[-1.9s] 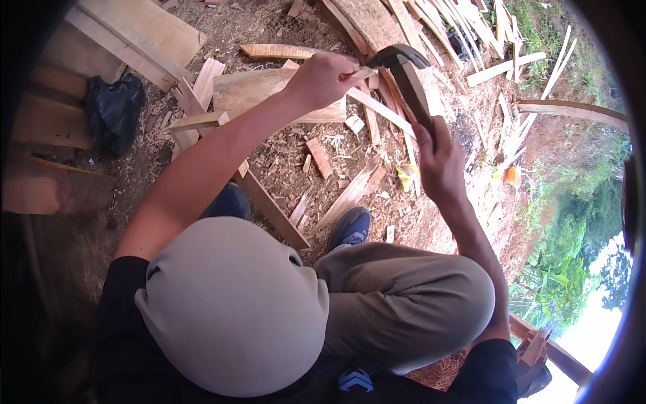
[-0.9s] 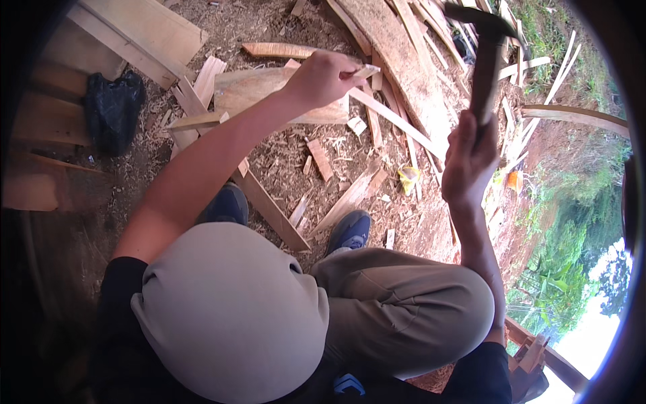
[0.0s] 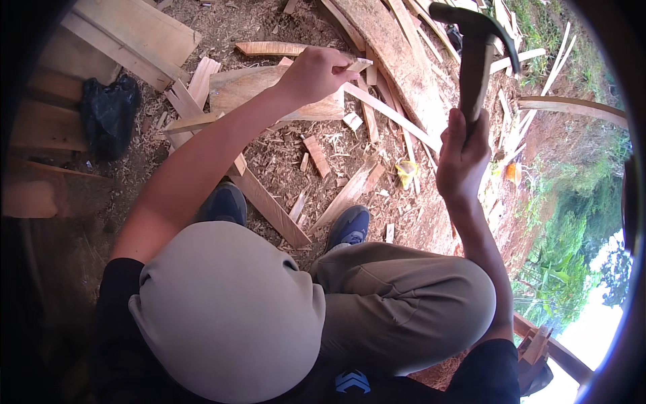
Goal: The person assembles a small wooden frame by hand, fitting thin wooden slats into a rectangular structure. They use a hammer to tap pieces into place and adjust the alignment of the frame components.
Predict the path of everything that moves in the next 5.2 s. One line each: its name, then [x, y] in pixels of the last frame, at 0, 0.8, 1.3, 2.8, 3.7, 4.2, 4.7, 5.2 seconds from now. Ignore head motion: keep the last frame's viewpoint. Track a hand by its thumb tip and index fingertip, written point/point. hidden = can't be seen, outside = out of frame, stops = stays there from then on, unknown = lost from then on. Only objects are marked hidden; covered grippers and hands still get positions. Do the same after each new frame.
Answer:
claw hammer with wooden handle: [473, 76] [463, 74] [410, 103] [425, 92] [459, 71] [411, 85] [411, 94] [455, 75]
short wooden slat: [356, 67] [355, 72] [351, 74] [354, 75] [351, 70] [353, 71] [360, 72] [339, 61]
left hand: [355, 76]/[328, 75] [353, 82]/[331, 80] [353, 83]/[327, 81] [354, 82]/[337, 80] [350, 78]/[327, 75] [353, 80]/[332, 76] [361, 82]/[338, 79] [348, 62]/[333, 58]
right hand: [452, 113]/[453, 118] [449, 114]/[449, 120] [416, 132]/[422, 136] [429, 127]/[431, 125] [445, 110]/[446, 116] [419, 117]/[425, 120] [415, 121]/[421, 124] [449, 104]/[446, 116]

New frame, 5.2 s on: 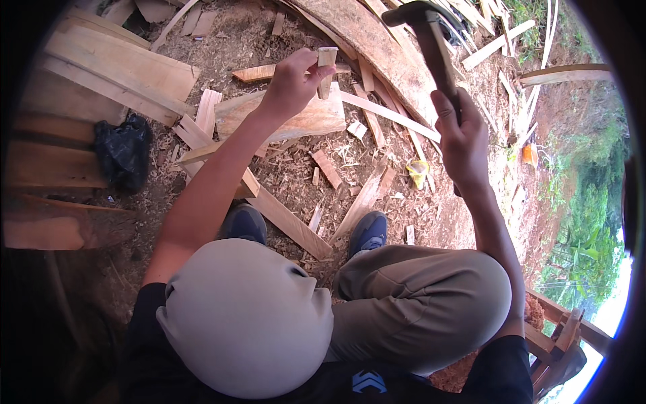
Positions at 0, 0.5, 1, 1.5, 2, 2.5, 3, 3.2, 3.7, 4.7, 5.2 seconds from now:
claw hammer with wooden handle: [438, 63] [478, 62] [410, 68] [423, 58] [391, 85] [386, 87] [410, 57] [437, 42] [381, 72] [389, 93] [433, 71]
short wooden slat: [326, 71] [329, 68] [334, 70] [333, 69] [332, 74] [334, 74] [335, 71] [331, 66] [331, 75] [335, 78] [303, 96]
left hand: [335, 71]/[320, 69] [334, 79]/[317, 79] [338, 81]/[320, 80] [336, 77]/[321, 73] [337, 78]/[319, 80] [338, 83]/[315, 86] [340, 81]/[318, 84] [333, 78]/[313, 81] [334, 78]/[317, 78] [343, 84]/[326, 84] [309, 71]/[313, 81]
right hand: [437, 94]/[438, 105] [457, 91]/[447, 94] [411, 101]/[411, 108] [420, 96]/[425, 103] [405, 114]/[411, 113] [397, 115]/[404, 117] [412, 98]/[414, 106] [427, 82]/[433, 85] [404, 99]/[415, 102] [398, 125]/[405, 127] [434, 94]/[433, 99]

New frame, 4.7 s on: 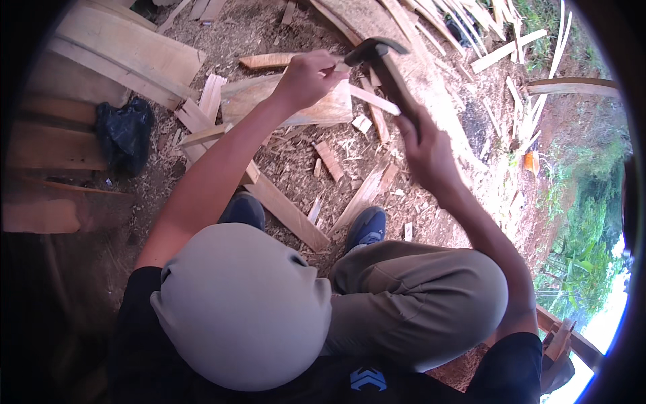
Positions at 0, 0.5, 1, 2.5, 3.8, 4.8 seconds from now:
claw hammer with wooden handle: [397, 87] [441, 70] [362, 171] [365, 185] stops
short wooden slat: [341, 69] [308, 84] [304, 126] [379, 153] [279, 80] [302, 82]
small rectangular wooden frame: [208, 136] [208, 136] [208, 136] [226, 155] [283, 113] [299, 107]
left hand: [349, 75]/[332, 74] [315, 60]/[319, 70] [310, 99]/[314, 117] [196, 145]/[196, 122] [279, 92]/[263, 80] [268, 76]/[262, 76]
right hand: [403, 119]/[409, 123] [441, 91]/[438, 96] [375, 189]/[381, 175] [374, 151]/[368, 146] [296, 87]/[297, 78] [342, 80]/[339, 83]

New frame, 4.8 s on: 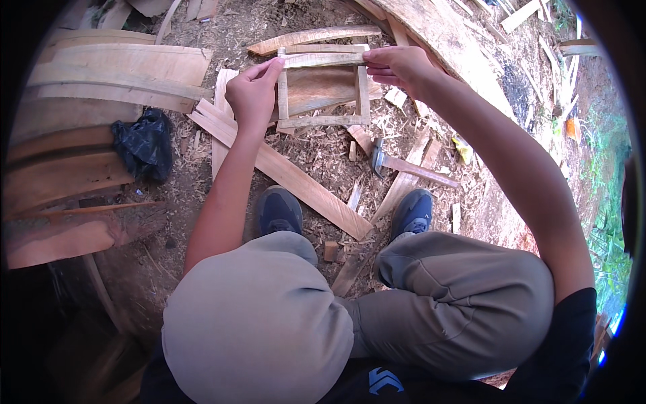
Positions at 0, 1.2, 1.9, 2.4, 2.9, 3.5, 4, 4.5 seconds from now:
short wooden slat: [323, 61] [321, 60] [321, 61] [322, 48] [346, 20] [313, 80] [296, 122] [287, 128]
left hand: [283, 60]/[277, 61] [280, 65]/[278, 63] [273, 58]/[281, 64] [284, 64]/[275, 52] [205, 62]/[199, 63] [244, 147]/[224, 147] [268, 158]/[243, 160] [263, 159]/[252, 155]
right hand: [368, 53]/[367, 57] [365, 54]/[366, 55] [365, 53]/[366, 52] [355, 54]/[351, 48] [367, 56]/[367, 56] [342, 119]/[341, 105] [324, 162]/[325, 147] [320, 164]/[319, 151]

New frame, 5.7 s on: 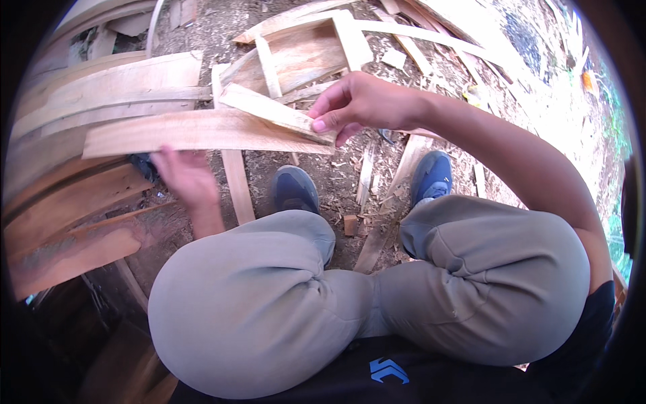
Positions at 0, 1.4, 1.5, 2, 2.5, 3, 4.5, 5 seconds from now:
short wooden slat: [275, 112] [255, 151] [255, 151] [255, 154] [264, 160] [275, 158] [214, 134] [183, 138]
long thin wooden plank: [207, 131] [178, 142] [177, 141] [168, 142] [132, 151] [135, 143] [175, 64] outside
left hand: [164, 145]/[160, 128] [218, 126]/[201, 111] [217, 128]/[203, 111] [214, 134]/[211, 111] [229, 145]/[211, 114] [244, 143]/[213, 117] [166, 77]/[180, 48] [133, 90]/[156, 58]
right hand: [314, 125]/[311, 127] [304, 158]/[300, 139] [304, 160]/[299, 142] [304, 163]/[297, 147] [317, 173]/[306, 154] [322, 167]/[309, 152] [250, 119]/[248, 57] [287, 191]/[246, 148]

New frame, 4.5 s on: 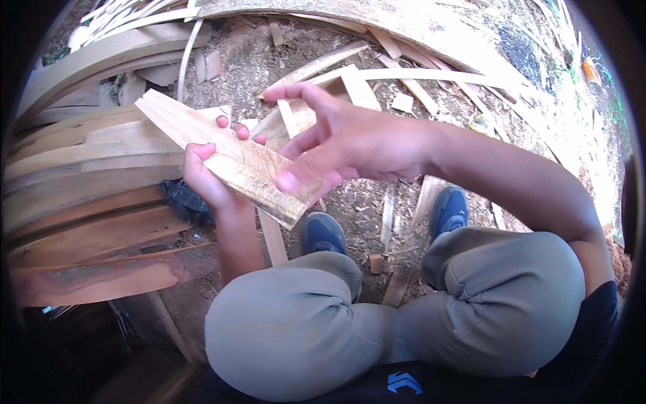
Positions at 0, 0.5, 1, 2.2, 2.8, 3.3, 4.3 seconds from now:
short wooden slat: [252, 189] [230, 196] [230, 206] [264, 130] [270, 139] [270, 140] [289, 124]
long thin wooden plank: [222, 146] [214, 148] [183, 155] [191, 34] [200, 17] [197, 17] [217, 23]
left hand: [209, 142]/[216, 114] [182, 152]/[197, 122] [170, 167]/[174, 132] [231, 110]/[242, 98] [240, 111]/[248, 98] [240, 114]/[251, 104] [265, 108]/[266, 99]
right hand: [281, 188]/[275, 127] [309, 238]/[279, 209] [306, 244]/[272, 205] [302, 148]/[307, 116] [354, 117]/[371, 124] [390, 96]/[400, 103] [483, 18]/[481, 16]

